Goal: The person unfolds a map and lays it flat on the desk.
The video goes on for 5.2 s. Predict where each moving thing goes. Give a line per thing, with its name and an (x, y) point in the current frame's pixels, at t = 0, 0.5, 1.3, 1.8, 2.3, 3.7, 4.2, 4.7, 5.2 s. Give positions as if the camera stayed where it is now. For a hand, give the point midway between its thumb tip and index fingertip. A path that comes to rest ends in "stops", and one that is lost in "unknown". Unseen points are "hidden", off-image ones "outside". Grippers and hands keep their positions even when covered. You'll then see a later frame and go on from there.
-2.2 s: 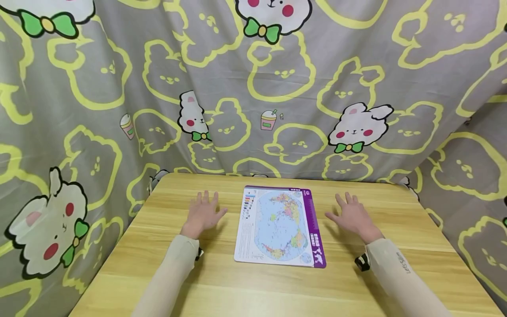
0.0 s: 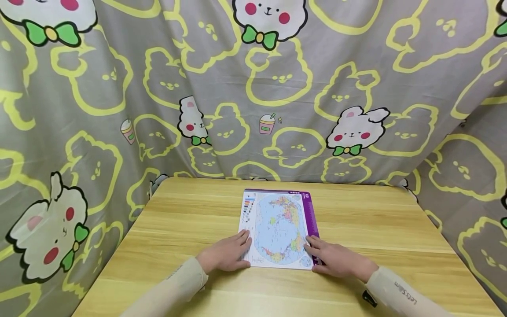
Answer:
right hand: (308, 259) (310, 253) (315, 246) (315, 241) (317, 236) (319, 227) (319, 226) (312, 240) (295, 257)

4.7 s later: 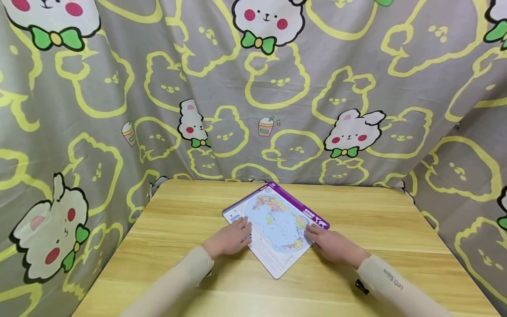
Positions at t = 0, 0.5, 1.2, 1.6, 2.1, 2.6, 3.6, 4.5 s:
left hand: (251, 234) (241, 218) (238, 217) (238, 219) (237, 222) (237, 225) (236, 231) (237, 235)
right hand: (310, 240) (293, 257) (282, 273) (283, 275) (288, 272) (291, 270) (296, 266) (300, 259)

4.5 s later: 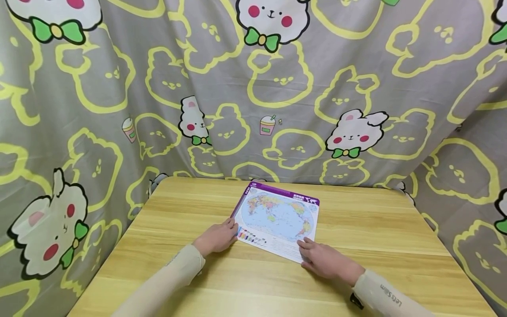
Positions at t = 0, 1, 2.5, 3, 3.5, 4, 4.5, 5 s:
left hand: (237, 233) (240, 237) (250, 251) (255, 256) (261, 262) (264, 264) (250, 230) (238, 214)
right hand: (301, 259) (309, 253) (314, 238) (316, 235) (319, 232) (321, 231) (308, 241) (286, 261)

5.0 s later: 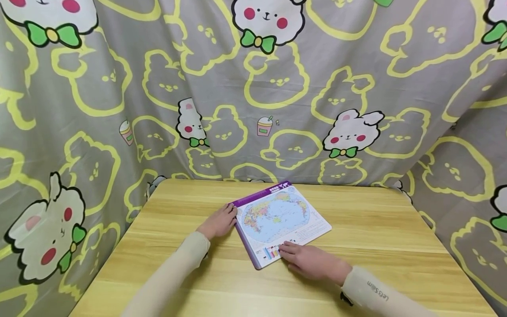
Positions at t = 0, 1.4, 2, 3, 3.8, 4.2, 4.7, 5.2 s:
left hand: (236, 215) (234, 219) (236, 223) (234, 235) (235, 240) (236, 242) (239, 246) (241, 249)
right hand: (284, 261) (278, 273) (281, 273) (291, 281) (297, 280) (299, 274) (300, 265) (303, 261)

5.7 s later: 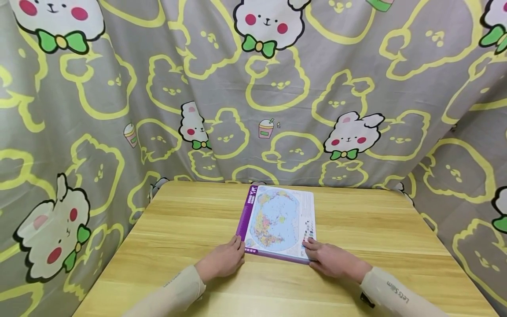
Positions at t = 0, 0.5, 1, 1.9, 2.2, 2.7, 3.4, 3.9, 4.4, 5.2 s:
right hand: (308, 259) (308, 254) (306, 250) (298, 248) (281, 245) (253, 246) (249, 250) (248, 248) (250, 244) (258, 233)

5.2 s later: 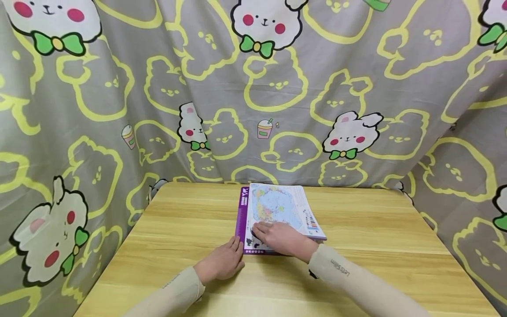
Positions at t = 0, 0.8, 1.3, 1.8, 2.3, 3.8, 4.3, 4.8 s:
folding world map with purple border: (278, 218) (283, 217) (284, 215) (286, 214) (287, 214) (290, 210) (291, 211) (296, 213)
right hand: (257, 234) (275, 225) (289, 222) (301, 223) (308, 223) (338, 221) (345, 225) (351, 230)

